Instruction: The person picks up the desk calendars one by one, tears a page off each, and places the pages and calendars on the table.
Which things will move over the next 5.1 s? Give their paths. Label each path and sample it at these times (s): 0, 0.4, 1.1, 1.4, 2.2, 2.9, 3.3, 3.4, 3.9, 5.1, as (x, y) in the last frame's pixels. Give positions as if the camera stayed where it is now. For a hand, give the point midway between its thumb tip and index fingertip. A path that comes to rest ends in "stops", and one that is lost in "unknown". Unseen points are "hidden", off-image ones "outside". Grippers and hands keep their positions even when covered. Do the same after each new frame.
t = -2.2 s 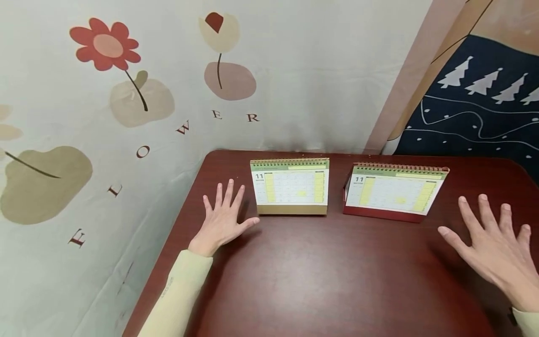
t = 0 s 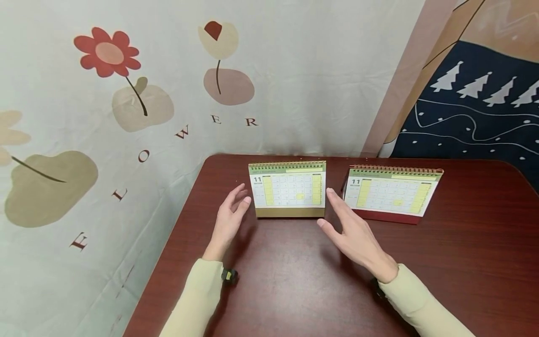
left hand: (239, 191) (241, 192) (245, 195) (245, 197) (247, 203) (253, 209) stops
right hand: (316, 206) (313, 198) (312, 194) (313, 195) (323, 193) (328, 193) (300, 205) (290, 208) (273, 207) (269, 203)

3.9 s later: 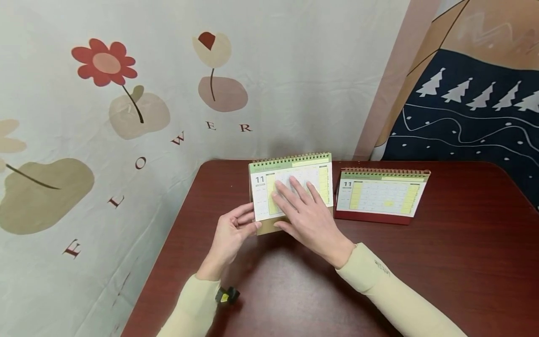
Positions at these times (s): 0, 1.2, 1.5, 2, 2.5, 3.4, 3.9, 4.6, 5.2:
right hand: (267, 210) (263, 206) (262, 206) (262, 205) (264, 206) (263, 203) (267, 203) stops

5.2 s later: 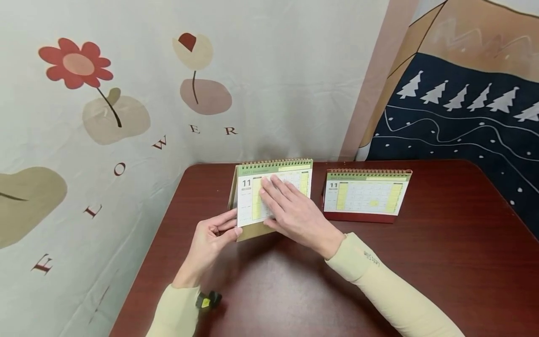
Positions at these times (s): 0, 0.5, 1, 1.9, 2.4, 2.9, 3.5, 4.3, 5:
desk calendar with tan base: (273, 198) (273, 200) (275, 201) (264, 191) stops
November calendar page: (275, 193) (275, 195) (276, 196) (264, 186) stops
left hand: (233, 221) (234, 221) (237, 222) (224, 215) stops
right hand: (255, 205) (255, 205) (253, 208) (290, 195) (302, 195) (301, 195) (300, 198) (299, 194) (303, 191)

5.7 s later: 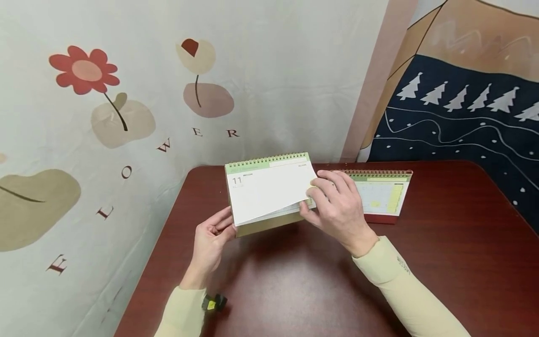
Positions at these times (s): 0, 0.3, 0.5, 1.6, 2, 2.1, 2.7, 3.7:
desk calendar with tan base: (270, 195) (269, 194) (270, 194) (267, 199) (271, 201) (271, 202) (273, 204) (275, 206)
November calendar page: (272, 188) (270, 186) (273, 184) (264, 170) (270, 152) (270, 149) (277, 147) (282, 147)
right hand: (302, 196) (299, 195) (295, 191) (271, 176) (272, 142) (272, 137) (266, 128) (271, 125)

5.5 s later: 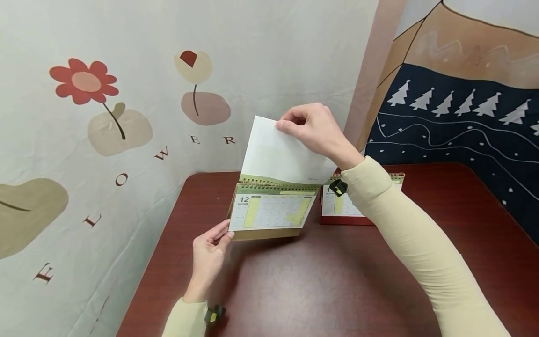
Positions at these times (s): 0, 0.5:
desk calendar with tan base: (272, 210) (260, 203)
November calendar page: (288, 153) (309, 115)
right hand: (272, 127) (321, 83)

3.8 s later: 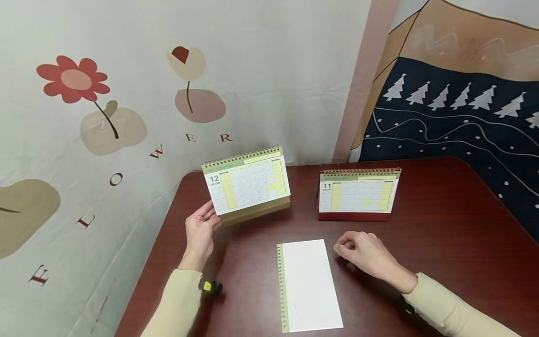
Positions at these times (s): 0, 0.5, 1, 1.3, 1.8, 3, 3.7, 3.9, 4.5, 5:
desk calendar with tan base: (248, 185) (253, 183) (254, 180) (255, 183) (256, 187) (257, 198) (258, 188) (259, 189) (258, 197) (258, 197)
left hand: (210, 207) (215, 202) (218, 197) (218, 200) (221, 204) (222, 215) (225, 215) (226, 215) stops
right hand: (329, 249) (346, 226) (377, 199) (392, 188) (395, 185) (414, 174) stops

